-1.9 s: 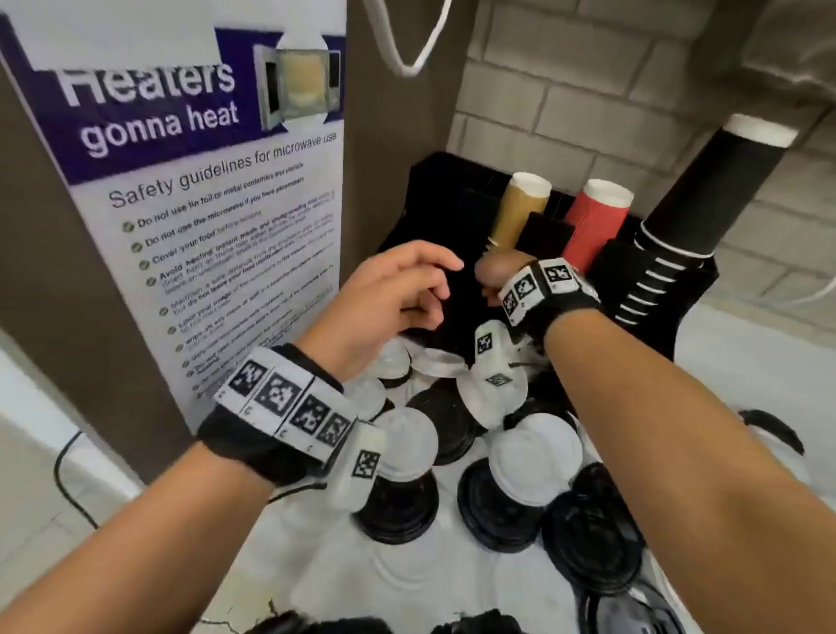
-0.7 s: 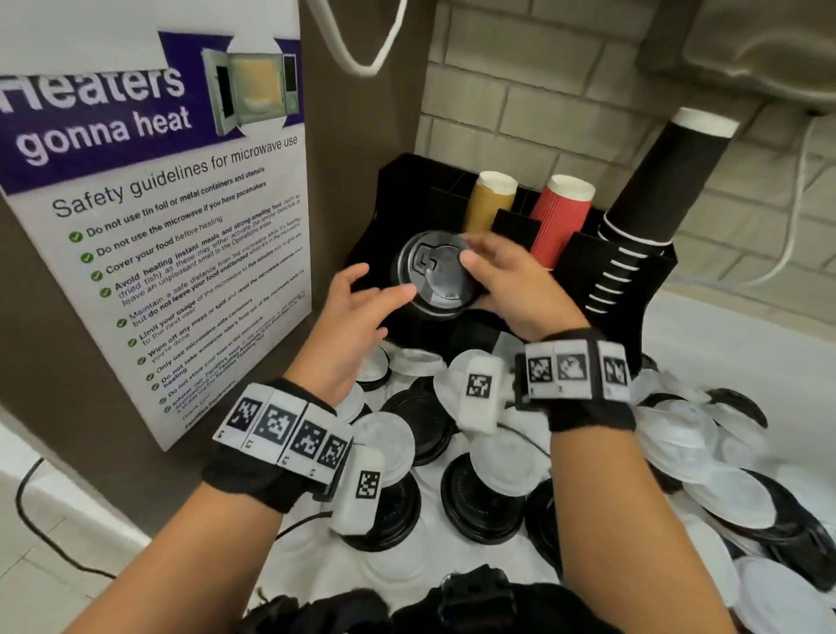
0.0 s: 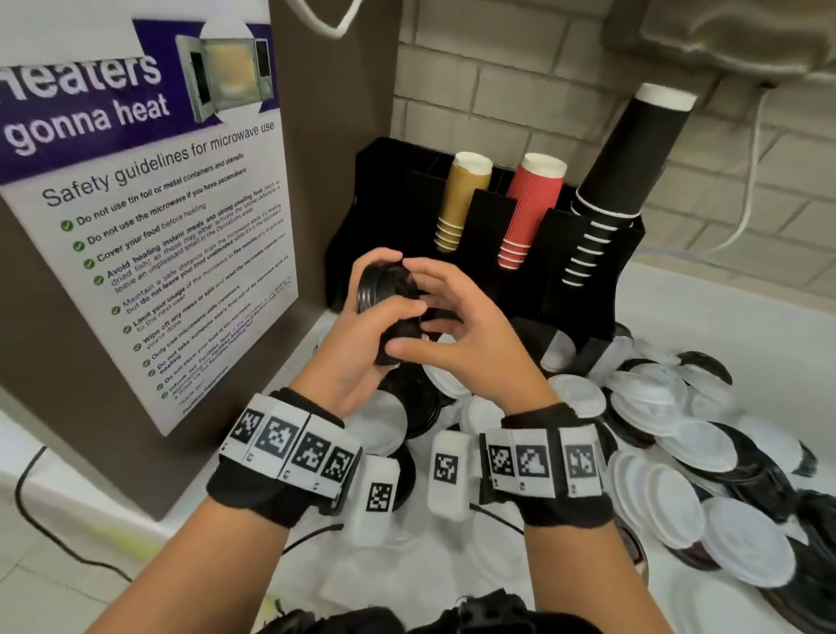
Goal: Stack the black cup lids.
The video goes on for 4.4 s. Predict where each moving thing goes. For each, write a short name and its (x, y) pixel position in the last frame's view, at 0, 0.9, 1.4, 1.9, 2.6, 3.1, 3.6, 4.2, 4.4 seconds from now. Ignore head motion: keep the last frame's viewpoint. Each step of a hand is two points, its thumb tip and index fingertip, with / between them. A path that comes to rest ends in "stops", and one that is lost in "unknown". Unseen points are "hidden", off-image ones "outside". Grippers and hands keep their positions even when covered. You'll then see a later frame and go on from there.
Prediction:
stack of black cup lids: (387, 309) (331, 297) (374, 321) (383, 333) (306, 291) (337, 308) (393, 323) (386, 310) (376, 252)
black cup lid: (413, 396) (409, 368) (394, 322) hidden hidden hidden hidden hidden hidden
black cup lid: (402, 473) (402, 473) (402, 473) (402, 473) (361, 477) (437, 380) (412, 323) hidden hidden
white cup lid: hidden hidden hidden hidden (441, 374) (441, 374) (441, 374) (441, 374) (406, 354)
left hand: (420, 307)/(412, 256) (348, 274)/(348, 231) (380, 269)/(402, 247) (411, 310)/(413, 281) (344, 276)/(332, 237) (364, 288)/(356, 249) (403, 280)/(413, 257) (418, 292)/(417, 261) (415, 241)/(407, 210)
right hand: (390, 346)/(406, 264) (396, 378)/(391, 306) (390, 353)/(400, 274) (384, 368)/(395, 284) (354, 496)/(361, 426) (429, 404)/(418, 323) (415, 338)/(421, 274) (402, 318)/(405, 254) (398, 358)/(391, 348)

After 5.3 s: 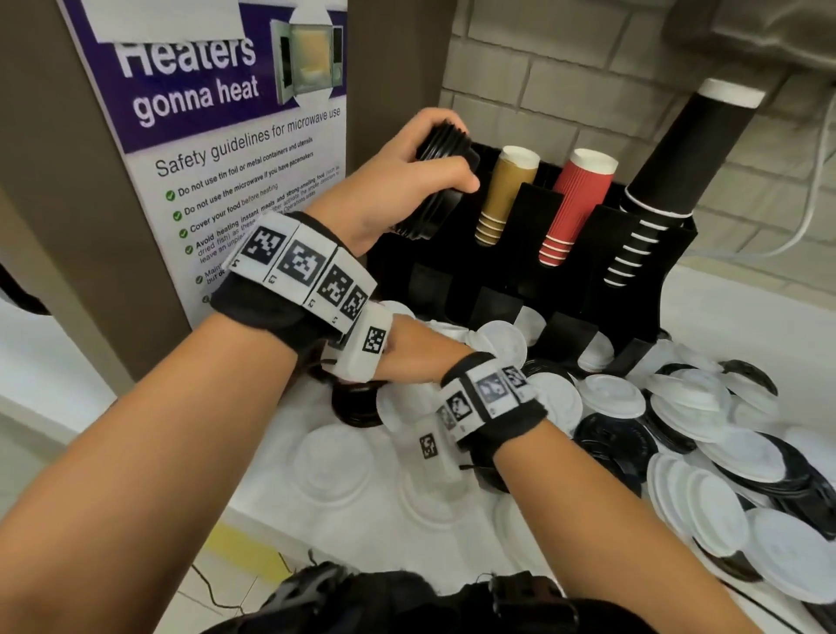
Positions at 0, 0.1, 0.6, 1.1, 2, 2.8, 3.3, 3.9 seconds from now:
stack of black cup lids: (436, 183) (434, 184) (435, 288) (452, 307) (370, 259) (371, 253) (410, 292) (438, 301)
black cup lid: (355, 403) (355, 403) (355, 403) (355, 403) (355, 403) (366, 383) (487, 310) (472, 298)
left hand: (476, 178)/(473, 141) (466, 177)/(468, 139) (468, 258)/(473, 230) (469, 268)/(477, 236) (403, 244)/(390, 207) (398, 229)/(392, 206) (443, 273)/(431, 245) (457, 263)/(462, 250)
right hand: (335, 369)/(337, 332) (373, 332)/(386, 311) (493, 301)/(487, 264) (462, 334)/(477, 266) (398, 395)/(405, 337) (362, 405)/(352, 344) (486, 308)/(471, 285) (452, 320)/(462, 258)

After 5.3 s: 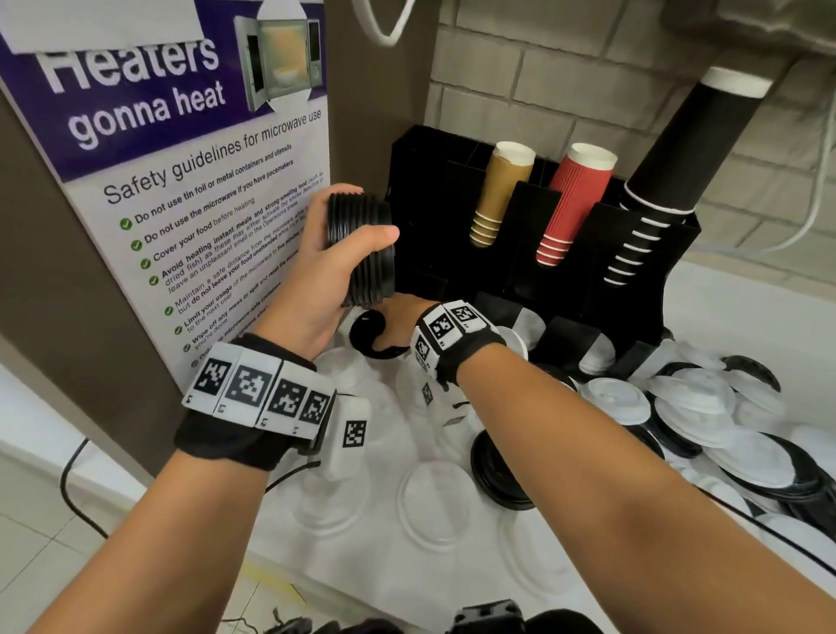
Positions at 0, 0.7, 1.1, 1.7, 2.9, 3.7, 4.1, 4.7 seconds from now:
stack of black cup lids: (361, 248) (368, 263) (421, 300) (477, 323) (385, 282) (392, 289) (438, 307) (506, 337)
black cup lid: (372, 335) (424, 313) (470, 293) hidden hidden hidden hidden hidden
black cup lid: (475, 389) (475, 389) (475, 389) (475, 389) (475, 389) (483, 356) (532, 325) (564, 349)
white cup lid: (486, 378) (486, 378) (486, 378) (486, 378) (436, 327) hidden hidden hidden
left hand: (390, 228)/(369, 194) (399, 242)/(376, 210) (451, 278)/(437, 248) (500, 295)/(498, 272) (419, 261)/(401, 245) (425, 270)/(407, 250) (464, 285)/(452, 258) (539, 322)/(532, 282)
right hand: (375, 345)/(370, 308) (373, 293)/(372, 273) (480, 267)/(458, 238) (501, 332)/(504, 272) (435, 358)/(438, 295) (480, 366)/(473, 314) (512, 341)/(517, 267) (532, 363)/(543, 296)

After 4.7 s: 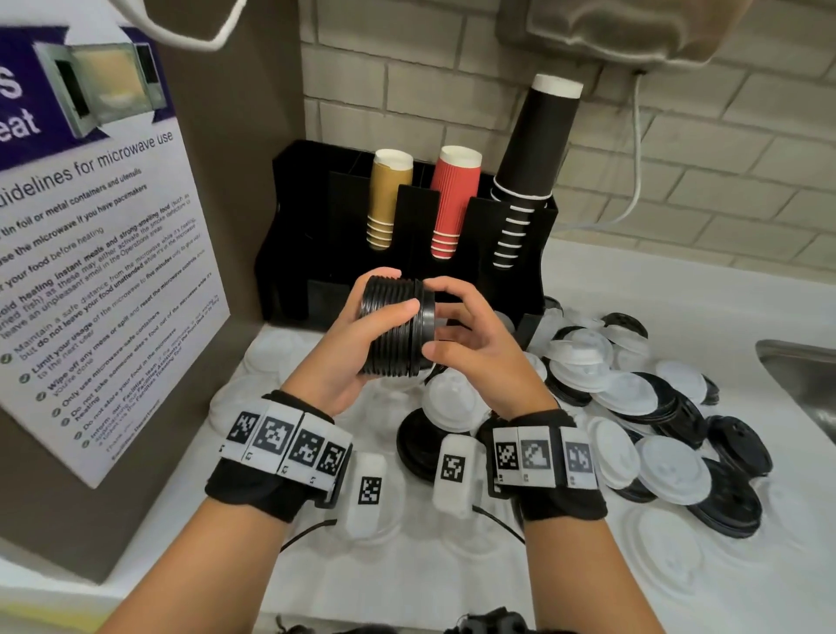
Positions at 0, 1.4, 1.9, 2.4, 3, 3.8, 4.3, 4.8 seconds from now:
stack of black cup lids: (395, 327) (338, 299) (390, 328) (418, 347) (426, 345) (367, 300) (357, 295) (360, 301)
black cup lid: (422, 444) (422, 444) (436, 347) (456, 353) hidden hidden hidden hidden
black cup lid: hidden (451, 379) (451, 379) (451, 379) (451, 379) (451, 379) (451, 379) (450, 360)
white cup lid: (456, 399) (456, 399) (456, 399) (456, 399) (456, 399) (462, 392) (411, 359) (396, 358)
left hand: (417, 308)/(411, 274) (360, 276)/(334, 250) (416, 315)/(397, 276) (442, 338)/(431, 293) (449, 333)/(438, 290) (390, 291)/(371, 248) (380, 284)/(360, 245) (381, 294)/(359, 250)
right hand: (420, 347)/(422, 285) (433, 475)/(417, 398) (435, 364)/(443, 307) (446, 363)/(451, 308) (452, 361)/(459, 303) (463, 409)/(447, 356) (416, 358)/(418, 316) (445, 373)/(439, 328)

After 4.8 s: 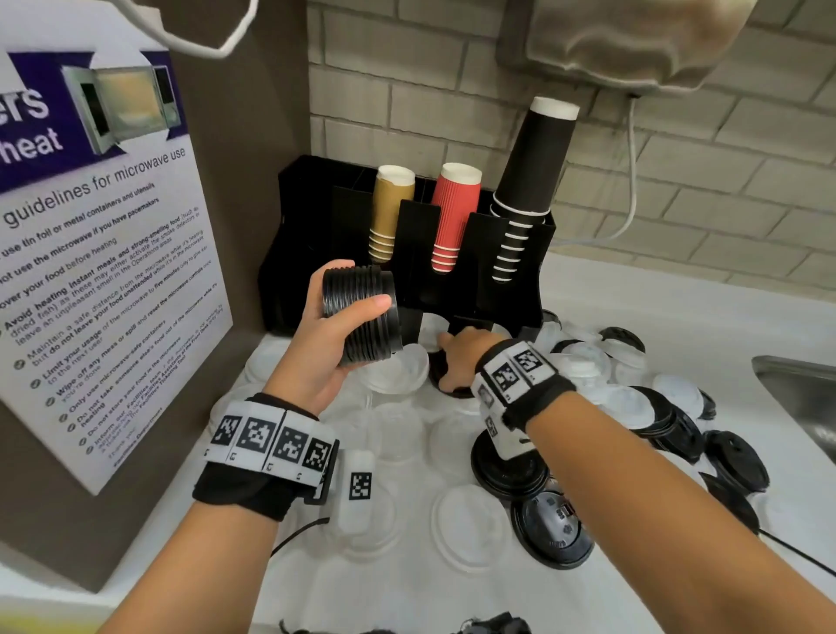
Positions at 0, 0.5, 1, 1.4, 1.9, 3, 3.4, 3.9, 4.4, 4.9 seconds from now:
stack of black cup lids: (362, 314) (412, 334) (440, 342) (442, 344) (448, 338) (428, 339) (443, 349) (448, 356) (439, 340) (434, 332)
black cup lid: (449, 373) (483, 349) (521, 347) (532, 348) hidden hidden hidden hidden hidden hidden
black cup lid: (507, 465) (507, 465) (507, 465) (507, 465) (507, 465) (503, 393) (486, 363) (486, 361) hidden hidden
left hand: (383, 307)/(362, 264) (435, 327)/(418, 280) (469, 342)/(442, 285) (464, 345)/(452, 284) (472, 338)/(455, 280) (460, 338)/(430, 289) (477, 349)/(451, 296) (475, 356)/(455, 301) (461, 342)/(436, 294) (458, 333)/(432, 287)
right hand: (444, 385)/(439, 341) (460, 372)/(463, 309) (471, 369)/(479, 306) (477, 367)/(475, 302) (478, 362)/(481, 295) (497, 409)/(490, 348) (481, 384)/(496, 327) (478, 378)/(486, 316) (496, 359)/(490, 307) (569, 544)/(508, 469)

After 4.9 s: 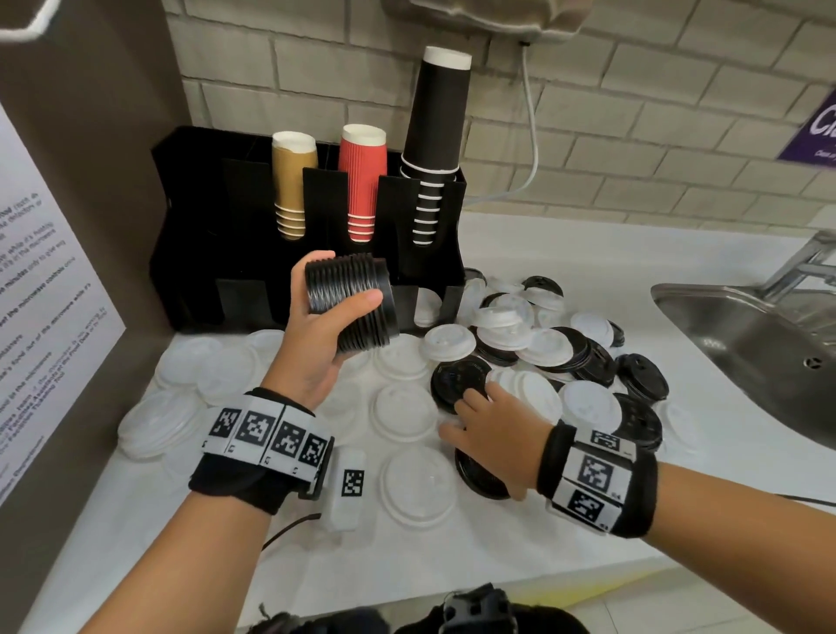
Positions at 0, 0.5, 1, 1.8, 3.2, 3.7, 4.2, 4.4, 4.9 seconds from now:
stack of black cup lids: (350, 302) (369, 311) (380, 320) (402, 315) (356, 297) (353, 296) (410, 342) (414, 350) (423, 353)
black cup lid: (483, 471) (451, 325) (430, 315) (431, 301) hidden hidden hidden hidden hidden
black cup lid: (460, 382) (460, 382) (460, 382) (460, 382) (453, 391) (450, 346) (466, 308) (447, 326) (448, 333)
left hand: (374, 299)/(342, 255) (390, 310)/(360, 262) (405, 328)/(371, 269) (407, 297)/(379, 276) (326, 275)/(339, 261) (333, 277)/(336, 257) (407, 351)/(400, 296) (425, 359)/(416, 298) (432, 363)/(420, 303)
right hand: (509, 479)/(448, 423) (445, 350)/(450, 293) (424, 337)/(427, 276) (419, 321)/(439, 289) (453, 426)/(423, 358) (445, 373)/(431, 323) (471, 317)/(473, 265) (447, 331)/(449, 288) (436, 344)/(433, 299)

